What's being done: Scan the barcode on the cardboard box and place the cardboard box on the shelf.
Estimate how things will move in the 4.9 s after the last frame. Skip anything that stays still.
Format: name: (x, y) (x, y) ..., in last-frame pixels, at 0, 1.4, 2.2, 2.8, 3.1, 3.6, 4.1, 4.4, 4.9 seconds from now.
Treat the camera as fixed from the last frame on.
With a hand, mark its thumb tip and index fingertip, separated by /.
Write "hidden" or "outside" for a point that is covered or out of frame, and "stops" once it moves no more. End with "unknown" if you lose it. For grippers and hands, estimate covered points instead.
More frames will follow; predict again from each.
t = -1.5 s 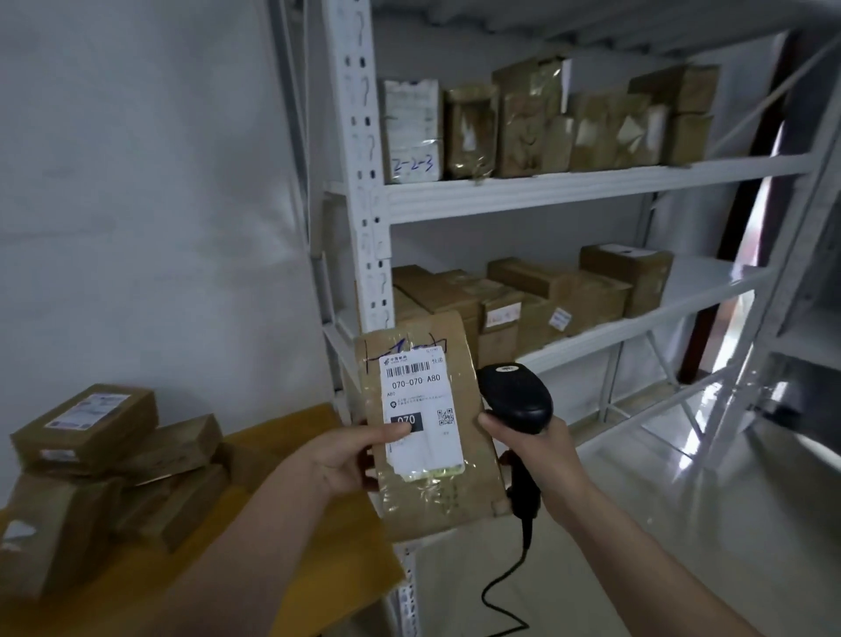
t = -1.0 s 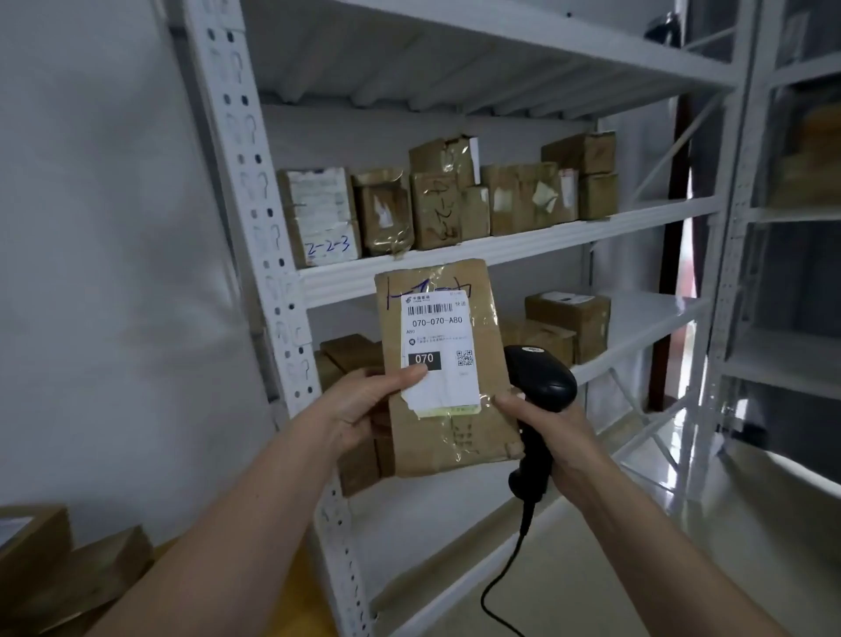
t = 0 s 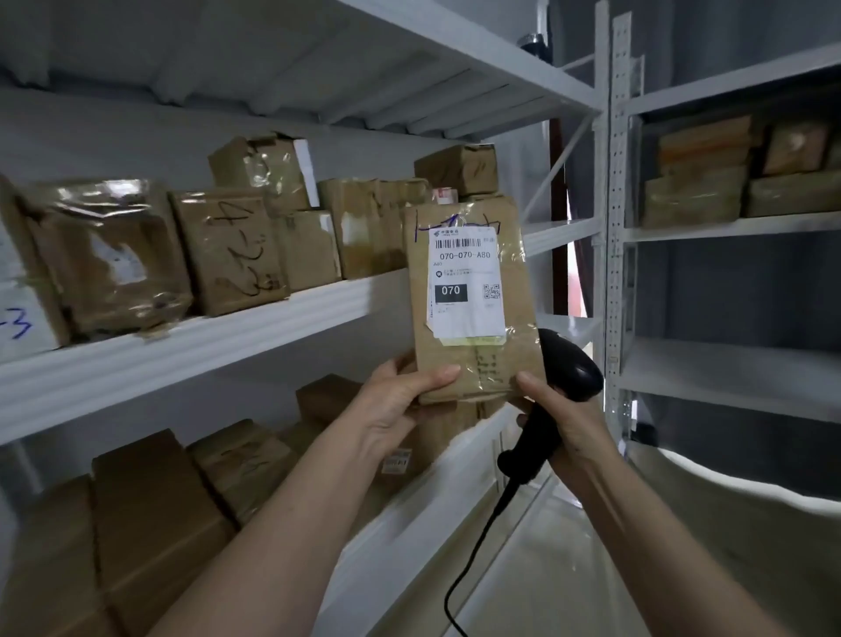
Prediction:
black corded barcode scanner: (559, 384) (605, 198) (536, 183) (497, 349) (367, 508) outside hidden hidden hidden
flat taped cardboard box with 070 label and handwriting: (470, 298) (562, 195) (523, 201) (552, 207) hidden hidden hidden hidden hidden
left hand: (458, 378)/(445, 356) (552, 245)/(543, 233) (522, 247)/(497, 226) (441, 398)/(445, 394) (296, 600)/(305, 588) outside unknown
right hand: (516, 384)/(516, 363) (576, 196)/(585, 195) (513, 184)/(522, 181) (469, 365)/(478, 358) (330, 554)/(355, 550) outside unknown

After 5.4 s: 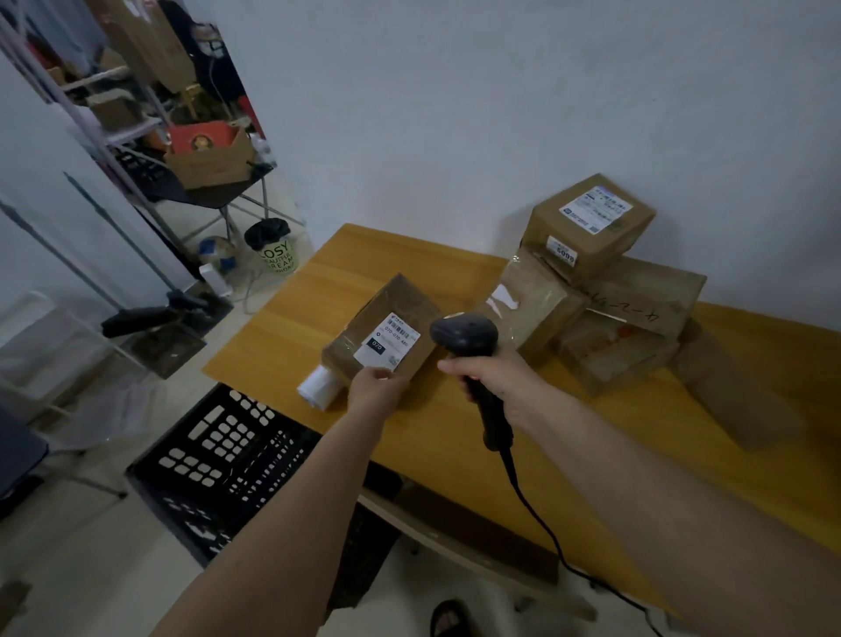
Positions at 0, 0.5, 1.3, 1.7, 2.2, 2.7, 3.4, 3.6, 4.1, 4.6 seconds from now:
black corded barcode scanner: (473, 352) (444, 343) (467, 364) (507, 363) (815, 480) outside outside hidden hidden hidden
worn cardboard box with 070 label: (385, 335) (391, 346) (433, 359) (456, 344) (611, 361) (684, 374) outside outside outside hidden
left hand: (406, 377)/(388, 372) (366, 365)/(330, 344) (418, 361)/(401, 366) (442, 374)/(422, 357) (645, 460)/(589, 393) (789, 538)/(687, 439) outside outside unknown
right hand: (435, 370)/(447, 367) (412, 360)/(420, 355) (436, 368)/(445, 364) (475, 367)/(484, 363) (749, 463)/(782, 507) outside outside unknown

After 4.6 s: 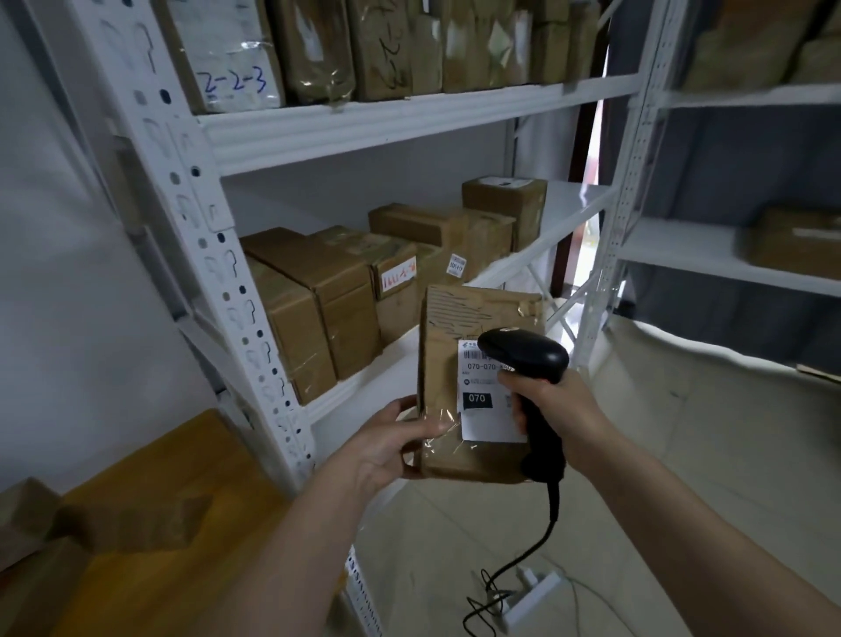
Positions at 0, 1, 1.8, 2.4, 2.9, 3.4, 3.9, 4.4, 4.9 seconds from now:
black corded barcode scanner: (532, 374) (601, 246) (556, 179) (520, 185) (517, 190) (506, 198) (405, 315) (272, 509) (88, 579)
worn cardboard box with 070 label: (478, 386) (514, 264) (446, 202) (422, 218) (422, 217) (441, 209) (441, 209) hidden hidden
left hand: (454, 435)/(436, 403) (537, 270)/(524, 271) (501, 180)/(479, 201) (486, 182)/(474, 204) (478, 185)/(477, 212) (455, 242)/(450, 240) (354, 361)/(356, 356) (184, 634)/(189, 614) outside
right hand: (498, 379)/(504, 388) (579, 253)/(589, 260) (538, 184)/(545, 189) (508, 191)/(507, 194) (505, 195)/(504, 197) (487, 210)/(500, 209) (386, 339)/(402, 339) (243, 554)/(274, 551) outside/(72, 634)

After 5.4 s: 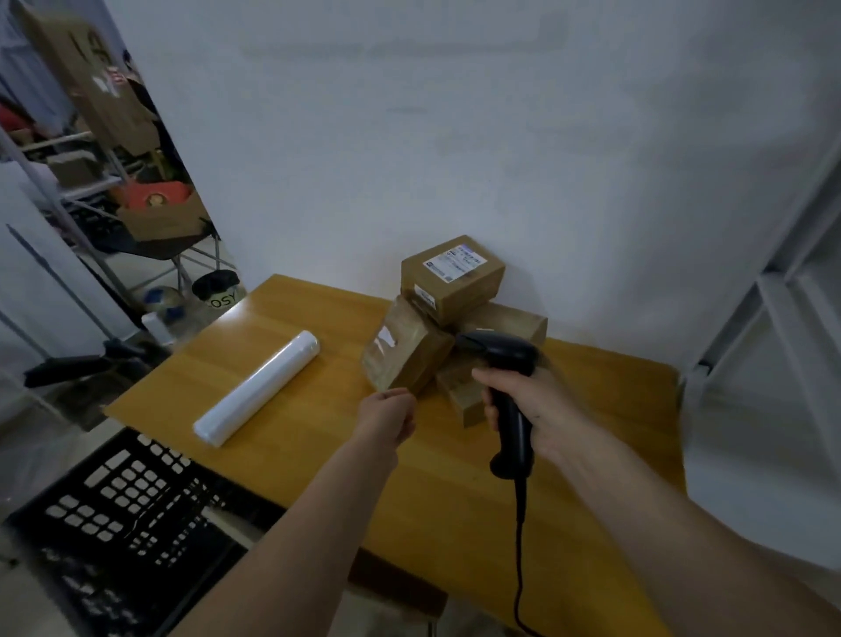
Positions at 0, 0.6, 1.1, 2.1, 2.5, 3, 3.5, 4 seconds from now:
black corded barcode scanner: (506, 370) (474, 303) (462, 287) (618, 443) (596, 539) (587, 553) (581, 572) (596, 579)
small cardboard box with blue-marked label: (452, 278) (448, 275) (460, 283) (536, 407) (521, 490) (521, 512) (521, 504) (521, 501)
left hand: (413, 407)/(410, 399) (411, 278)/(391, 266) (424, 269)/(420, 265) (518, 467)/(503, 421) (518, 553)/(485, 509) (516, 586)/(478, 533) stops
right hand: (467, 377)/(478, 384) (446, 301)/(457, 301) (440, 284)/(452, 286) (578, 435)/(587, 428) (558, 529)/(565, 526) (554, 548)/(559, 550) (549, 566)/(555, 594) (561, 570)/(569, 605)

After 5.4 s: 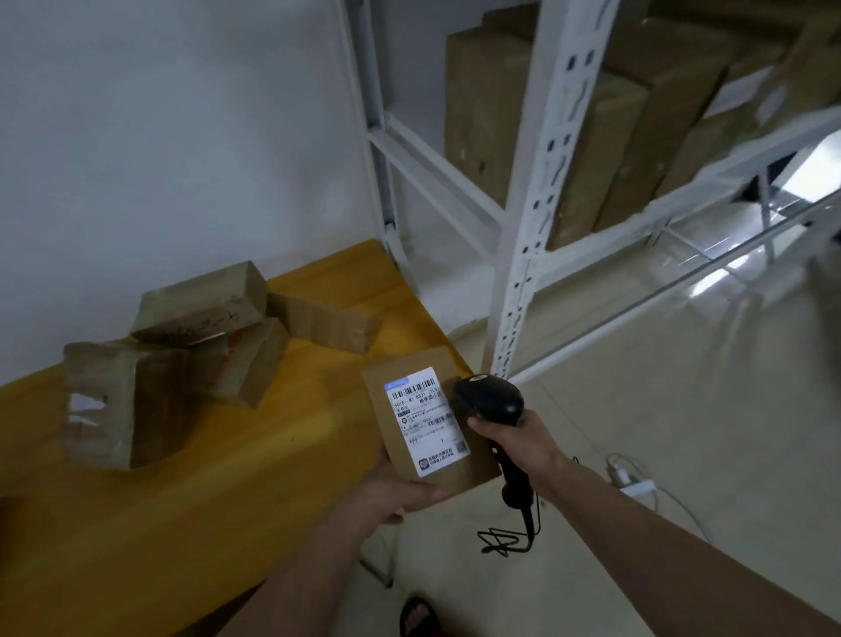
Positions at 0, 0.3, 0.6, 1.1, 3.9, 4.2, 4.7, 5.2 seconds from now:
black corded barcode scanner: (495, 414) (644, 437) outside outside outside outside (776, 172) (629, 343)
small cardboard box with blue-marked label: (428, 424) (574, 440) (769, 435) outside outside outside hidden hidden
left hand: (450, 484)/(410, 436) (584, 498)/(513, 440) (757, 478)/(646, 409) outside/(817, 254) outside outside (694, 201)/(710, 192) (588, 396)/(606, 405)
right hand: (466, 423)/(471, 414) (608, 442)/(608, 433) (796, 447)/(794, 439) outside outside outside (777, 203)/(772, 205) (629, 385)/(638, 376)

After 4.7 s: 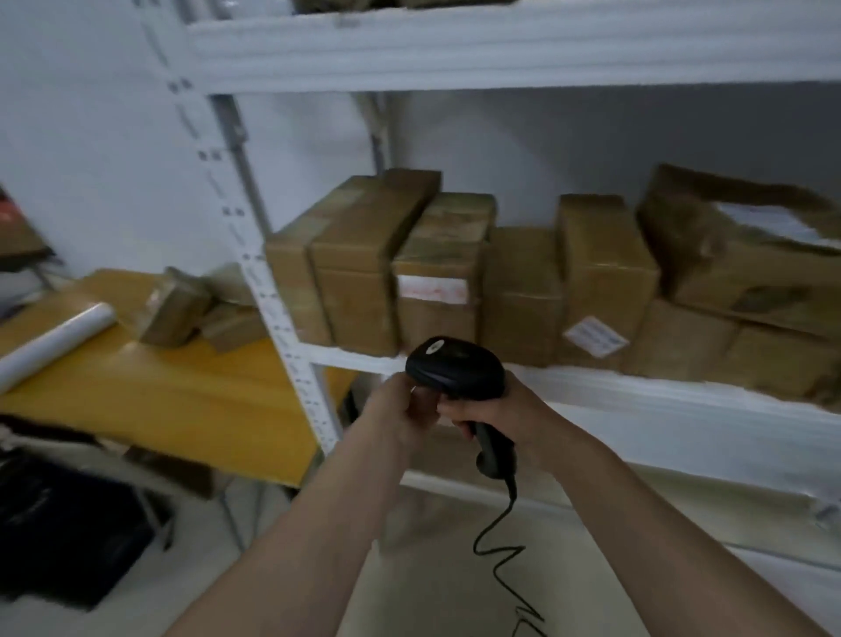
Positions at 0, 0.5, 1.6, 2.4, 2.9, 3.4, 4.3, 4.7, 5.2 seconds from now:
black corded barcode scanner: (468, 386) (221, 418) (165, 295) (172, 279) (185, 287) (183, 300) (217, 375) (219, 378) (164, 309)
taped cardboard box with torn white sticker and 158 label: (171, 309) (171, 309) (171, 309) (170, 301) (182, 316) (177, 334) (196, 384) (204, 383) (203, 325)
left hand: (425, 375)/(432, 374) (186, 434)/(167, 439) (137, 338)/(141, 333) (156, 286)/(143, 280) (168, 268)/(169, 267) (139, 288)/(137, 299) (136, 364)/(154, 375) (153, 351)/(163, 385) (140, 359)/(163, 325)
right hand: (435, 411)/(440, 412) (193, 442)/(201, 441) (141, 306)/(146, 305) (150, 279)/(158, 286) (165, 276)/(183, 289) (169, 295)/(171, 301) (189, 372)/(208, 381) (193, 379)/(211, 385) (147, 311)/(150, 319)

